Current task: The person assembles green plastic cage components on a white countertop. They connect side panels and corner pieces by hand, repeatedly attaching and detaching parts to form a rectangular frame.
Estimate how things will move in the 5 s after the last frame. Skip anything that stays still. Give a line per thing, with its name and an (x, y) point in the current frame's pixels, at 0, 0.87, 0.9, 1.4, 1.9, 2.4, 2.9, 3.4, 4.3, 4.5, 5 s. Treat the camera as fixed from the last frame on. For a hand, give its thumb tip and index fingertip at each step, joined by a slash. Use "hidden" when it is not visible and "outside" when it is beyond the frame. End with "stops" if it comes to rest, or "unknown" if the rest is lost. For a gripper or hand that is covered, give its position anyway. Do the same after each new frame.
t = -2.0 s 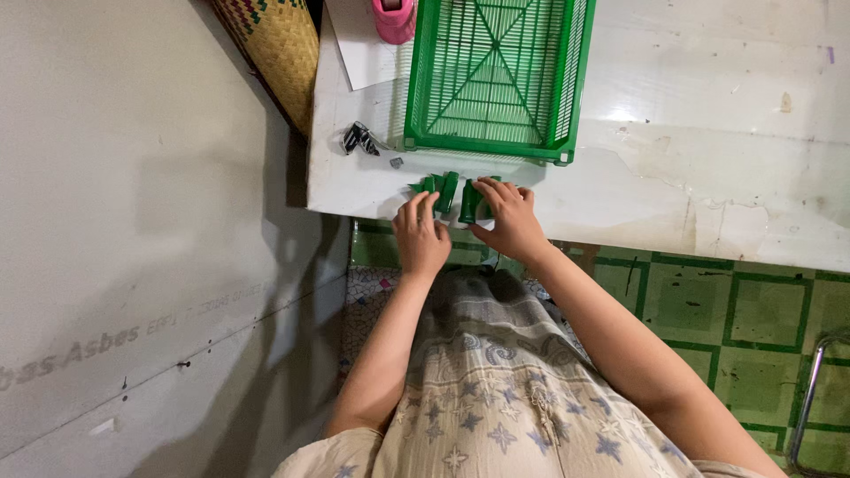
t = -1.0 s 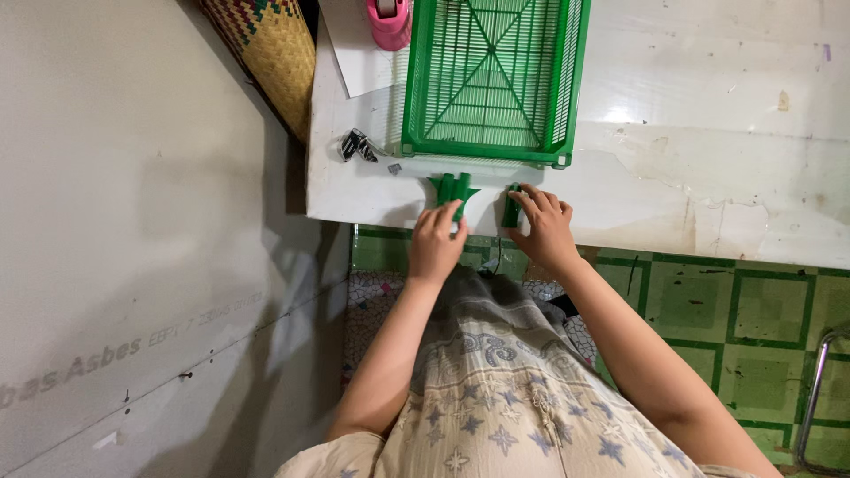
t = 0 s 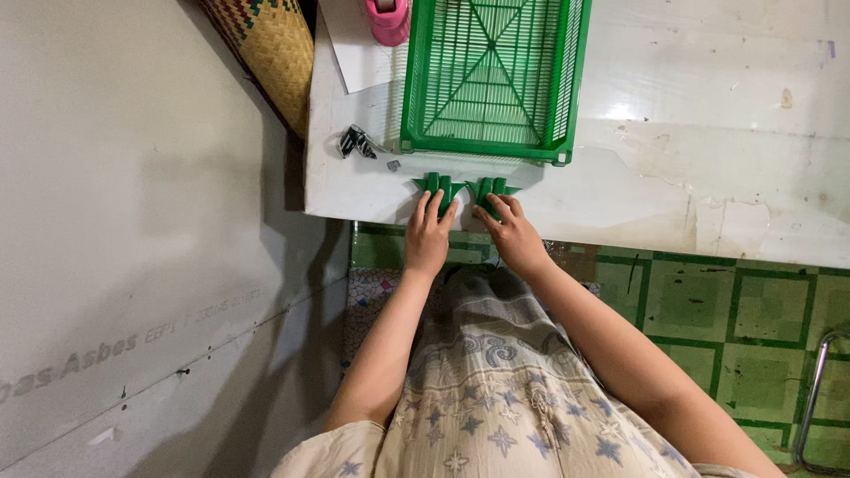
green plastic corner foot: (430, 187) (419, 183) (419, 182) (413, 182) (411, 186) (416, 188) (402, 187) (401, 189) (407, 184) (421, 182) (421, 182)
green plastic corner foot: (445, 191) (435, 183) (436, 183) (436, 179) (446, 182) (453, 189) (435, 195) (435, 195) (424, 183) (439, 183) (439, 183)
green plastic corner foot: (483, 194) (469, 188) (469, 188) (475, 186) (475, 186) (475, 186) (475, 186) (474, 187) (458, 201) stops
green plastic corner foot: (499, 191) (486, 186) (486, 186) (495, 190) (495, 190) (495, 190) (495, 190) (492, 186) (473, 199) stops
left hand: (439, 222)/(454, 202) (447, 217)/(447, 201) (446, 216)/(446, 199) (441, 215)/(432, 187) (431, 188)/(411, 197) (431, 194)/(411, 178) (407, 192)/(394, 173) (407, 191)/(393, 186) (440, 207)/(440, 197) (449, 216)/(452, 193) (472, 225)/(477, 212)
right hand: (499, 231)/(476, 206) (476, 222)/(466, 204) (476, 222)/(467, 204) (458, 220)/(442, 196) (444, 204)/(455, 187) (455, 203)/(463, 194) (438, 212)/(444, 208) (478, 224)/(469, 193) (467, 234)/(450, 203) (467, 237)/(465, 195) (555, 256)/(572, 218)

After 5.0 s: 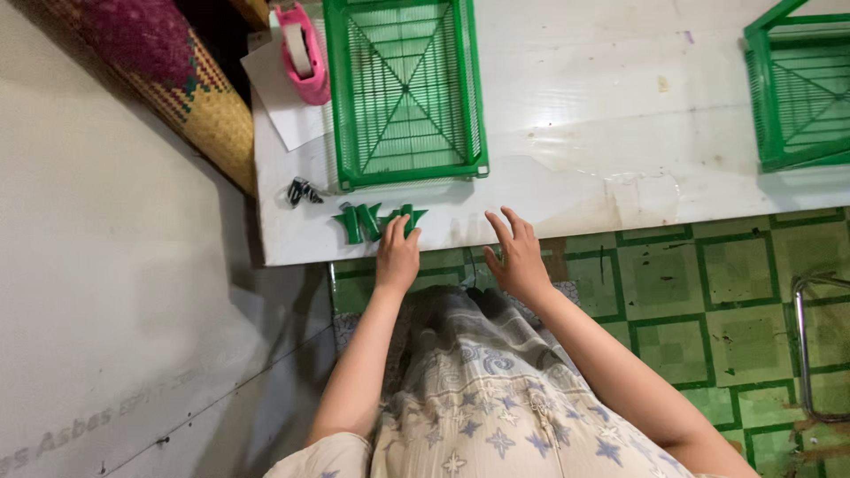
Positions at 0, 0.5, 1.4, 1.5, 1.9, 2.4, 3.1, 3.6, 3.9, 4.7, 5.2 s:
green plastic tiered rack: (804, 93) (804, 93) (804, 93) (804, 93) outside (821, 18) (798, 59) outside outside outside outside
left hand: (416, 242)/(418, 229) (540, 252)/(541, 218) outside outside outside outside outside outside/(842, 156) (809, 228)/(757, 189) (622, 213)/(605, 212) (673, 205)/(645, 190)
right hand: (487, 250)/(489, 212) (646, 261)/(675, 225) outside outside outside outside outside outside outside outside outside

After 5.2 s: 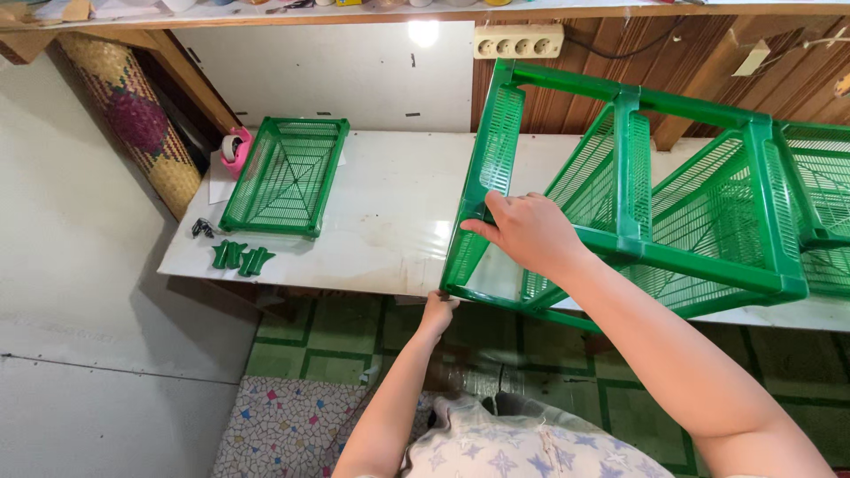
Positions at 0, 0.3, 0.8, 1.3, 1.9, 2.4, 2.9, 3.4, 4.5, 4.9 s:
green plastic tiered rack: (637, 206) (618, 212) (609, 205) (608, 208) (612, 204) (612, 210) (613, 213) (615, 204) (610, 227) (605, 225)
green slotted plastic tray: (485, 179) (470, 196) (465, 198) (466, 195) (467, 193) (467, 194) (470, 195) (471, 196) (459, 219) (459, 222)
left hand: (458, 297)/(447, 287) (431, 276)/(394, 250) (459, 278)/(458, 228) (466, 263)/(462, 237) (475, 281)/(477, 259) (476, 299)/(477, 277) (474, 296)/(471, 273) (465, 234)/(459, 192) (461, 140)/(458, 123) (459, 126)/(452, 133)
right hand: (465, 229)/(501, 214) (453, 263)/(487, 246) (470, 262)/(497, 244) (467, 263)/(493, 245) (482, 281)/(498, 259) (483, 295)/(502, 276) (494, 299)/(528, 284) (491, 287)/(505, 249) (466, 142)/(473, 129) (458, 151)/(477, 142)

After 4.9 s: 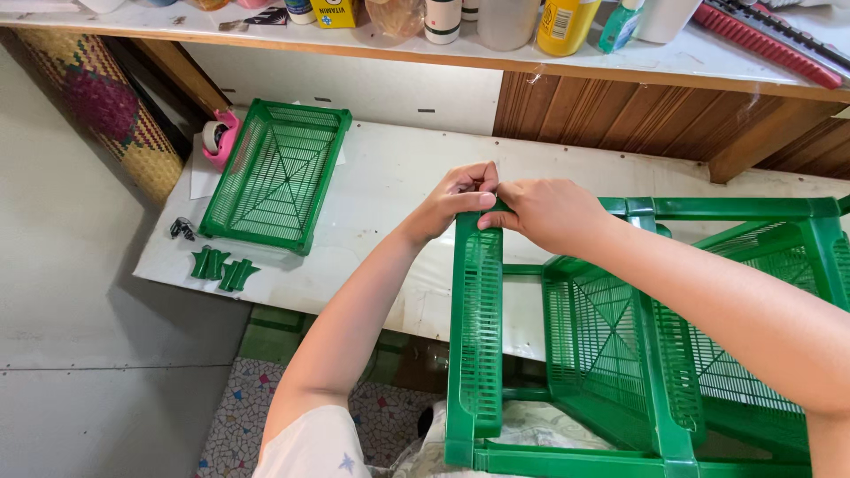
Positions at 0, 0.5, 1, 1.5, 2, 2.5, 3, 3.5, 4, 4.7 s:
green plastic tiered rack: (657, 332) (657, 330) (651, 335) (649, 345) (647, 318) (641, 311) (686, 306) (674, 291) (663, 281) (674, 338)
green slotted plastic tray: (478, 325) (480, 334) (478, 338) (466, 341) (479, 288) (482, 270) (507, 253) (499, 235) (489, 242) (485, 302)
left hand: (487, 196)/(476, 197) (500, 180)/(491, 204) (506, 211)/(474, 204) (489, 211)/(455, 208) (454, 204)/(444, 163) (423, 311)/(437, 251) (472, 374)/(467, 318) (495, 361)/(490, 342) (489, 355)/(483, 349) (492, 391)/(482, 381)
right hand: (483, 225)/(506, 205) (489, 227)/(526, 217) (489, 236)/(509, 211) (488, 243)/(548, 223) (509, 188)/(538, 174) (528, 225)/(527, 167) (669, 423)/(690, 392) (705, 418)/(760, 419) (708, 394)/(759, 387) (786, 411)/outside

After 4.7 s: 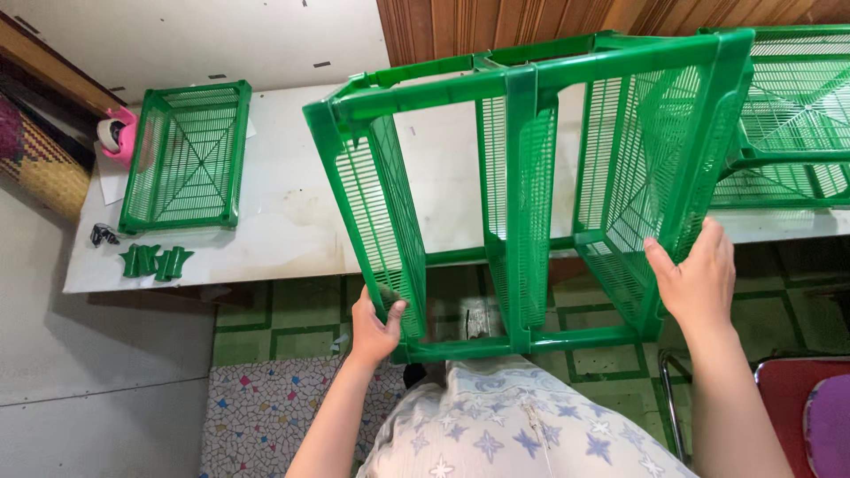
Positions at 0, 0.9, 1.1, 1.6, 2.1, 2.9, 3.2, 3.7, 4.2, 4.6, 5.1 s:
green plastic tiered rack: (531, 199) (523, 167) (520, 172) (520, 171) (521, 179) (529, 174) (525, 174) (515, 168) stops
green slotted plastic tray: (376, 219) (399, 176) (402, 181) (403, 180) (405, 181) (391, 186) (395, 184) (396, 181) (396, 177) (395, 176) (385, 179)
left hand: (403, 298)/(393, 293) (408, 215)/(405, 205) (412, 217)/(410, 205) (404, 246)/(379, 201) (423, 306)/(423, 280) (420, 301)/(410, 287) (420, 298)/(415, 269) (418, 307)/(374, 251) (417, 308)/(391, 274) (410, 300)/(410, 287) (399, 287)/(399, 277)
right hand: (646, 242)/(699, 225) (620, 146)/(655, 149) (617, 152)/(647, 155) (521, 210)/(532, 182) (432, 298)/(447, 275) (433, 298)/(466, 271) (431, 298)/(464, 271) (477, 273)/(489, 234) (685, 260)/(701, 243) (593, 275)/(617, 252) (614, 262)/(642, 238)

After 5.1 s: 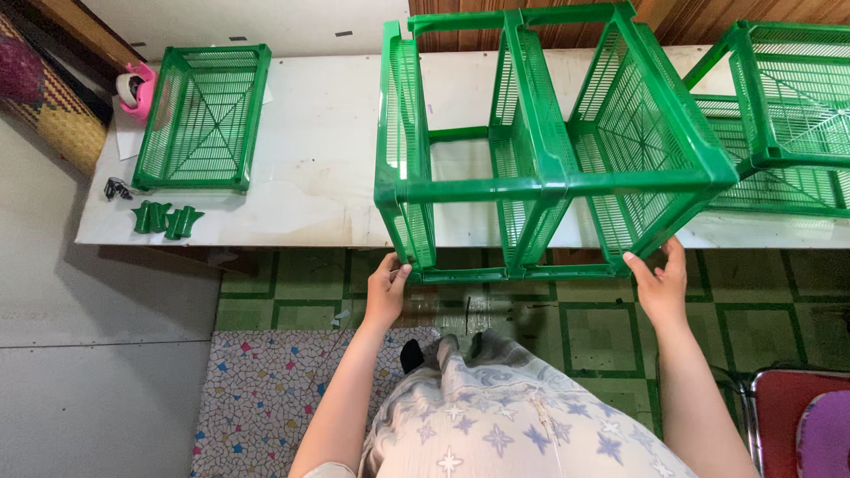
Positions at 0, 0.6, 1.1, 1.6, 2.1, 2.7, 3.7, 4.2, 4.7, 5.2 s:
green plastic tiered rack: (542, 146) (561, 139) (571, 137) (579, 135) (585, 139) (591, 140) (611, 134) (579, 130) stops
green slotted plastic tray: (404, 153) (391, 138) (415, 123) (416, 130) (423, 134) (426, 134) (366, 163) (293, 221) (282, 235) (299, 223)
left hand: (408, 265)/(408, 255) (377, 205)/(382, 187) (393, 145)/(403, 139) (402, 167)/(379, 121) (441, 242)/(436, 200) (441, 242)/(434, 213) (375, 225)/(363, 214) (220, 209)/(201, 212) (126, 212)/(117, 225) (198, 206)/(140, 181)
right hand: (629, 258)/(660, 235) (708, 189)/(735, 180) (737, 134)/(754, 130) unknown

